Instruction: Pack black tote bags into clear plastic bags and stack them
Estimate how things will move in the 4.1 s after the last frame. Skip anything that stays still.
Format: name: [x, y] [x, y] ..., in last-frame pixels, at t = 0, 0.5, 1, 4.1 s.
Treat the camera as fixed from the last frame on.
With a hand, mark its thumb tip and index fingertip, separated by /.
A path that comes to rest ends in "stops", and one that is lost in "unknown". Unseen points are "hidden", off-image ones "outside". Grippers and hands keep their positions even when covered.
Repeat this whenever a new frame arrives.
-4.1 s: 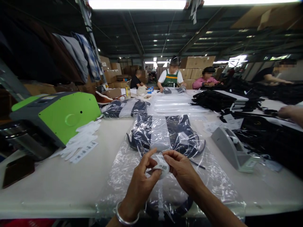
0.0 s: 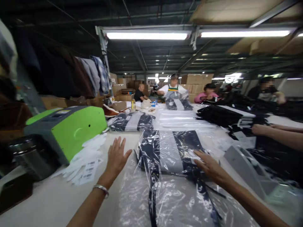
black tote bag in clear plastic bag: [170, 161] [173, 155] [172, 156] [183, 159]
left hand: [129, 150]/[124, 140] [155, 150]/[152, 142] [142, 151]/[139, 153] [188, 174]/[195, 164]
right hand: [195, 161]/[193, 154] [198, 156]/[194, 152] [186, 157]/[189, 153] [268, 215]/[244, 188]

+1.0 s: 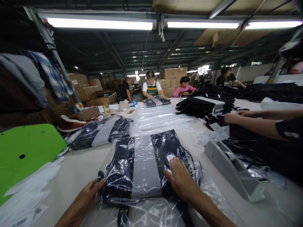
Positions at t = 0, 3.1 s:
black tote bag in clear plastic bag: [146, 173] [159, 174]
left hand: [106, 177]/[106, 178] [168, 191]/[174, 176]
right hand: [164, 169]/[169, 159] outside/[228, 204]

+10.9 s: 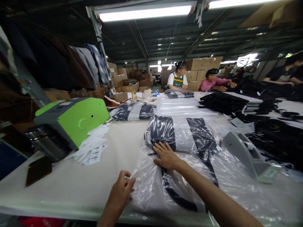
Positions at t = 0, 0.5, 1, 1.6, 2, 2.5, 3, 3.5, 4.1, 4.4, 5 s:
black tote bag in clear plastic bag: [182, 150] [185, 149] [185, 149] [182, 144] [181, 145] [182, 145] [182, 148] [183, 147] [183, 148] [183, 149] [179, 144]
strip of clear tape: hidden hidden hidden hidden hidden hidden hidden hidden [284, 184] [198, 152] [177, 146]
left hand: [133, 178]/[130, 178] [159, 155]/[157, 156] [167, 134]/[168, 135] [156, 151]/[150, 154] [151, 143]/[146, 147] [168, 143]/[166, 141] [173, 144]/[171, 145] stops
right hand: [154, 161]/[153, 148] [168, 147]/[161, 143] [177, 147]/[177, 146] [164, 153]/[162, 158] [177, 144]/[178, 146] [178, 144]/[177, 144] [225, 146]/[223, 144] [265, 153]/[265, 159] [288, 184]/[296, 193] [212, 155]/[211, 158] [180, 147]/[183, 144]

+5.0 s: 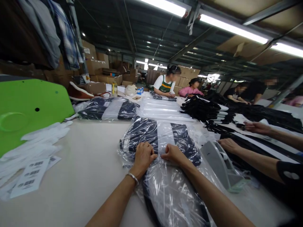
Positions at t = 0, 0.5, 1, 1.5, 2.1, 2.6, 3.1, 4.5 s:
black tote bag in clear plastic bag: [162, 153] [164, 155] [163, 157] [155, 147] [157, 154] [154, 154] [150, 154] [154, 150]
left hand: [155, 155]/[153, 154] [156, 155]/[154, 155] [131, 147]/[121, 142] [138, 127]/[135, 119] [151, 192]/[161, 186] [143, 195]/[146, 196] [144, 204]/[144, 203] [144, 146]/[143, 149]
right hand: [163, 157]/[166, 153] [167, 155]/[175, 142] [192, 156]/[197, 152] [191, 180]/[189, 170] outside outside [156, 187]/[150, 186] [174, 176]/[173, 180]

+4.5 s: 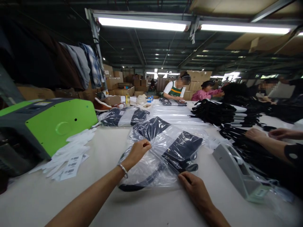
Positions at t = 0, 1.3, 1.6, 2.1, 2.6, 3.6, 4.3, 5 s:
black tote bag in clear plastic bag: [160, 150] [155, 150] [155, 148] [154, 146] [153, 146] [157, 150] [158, 151] [154, 151]
left hand: [151, 146]/[150, 148] [149, 195]/[157, 178] [150, 188]/[157, 166] [143, 175]/[145, 173] [138, 177]/[136, 177] [151, 146]/[152, 149] stops
right hand: [180, 175]/[180, 180] [151, 199]/[147, 198] [147, 216]/[142, 215] [149, 153]/[150, 158] [148, 150]/[150, 154] [152, 149]/[152, 153] [182, 172]/[183, 171] [273, 182]/[274, 181]

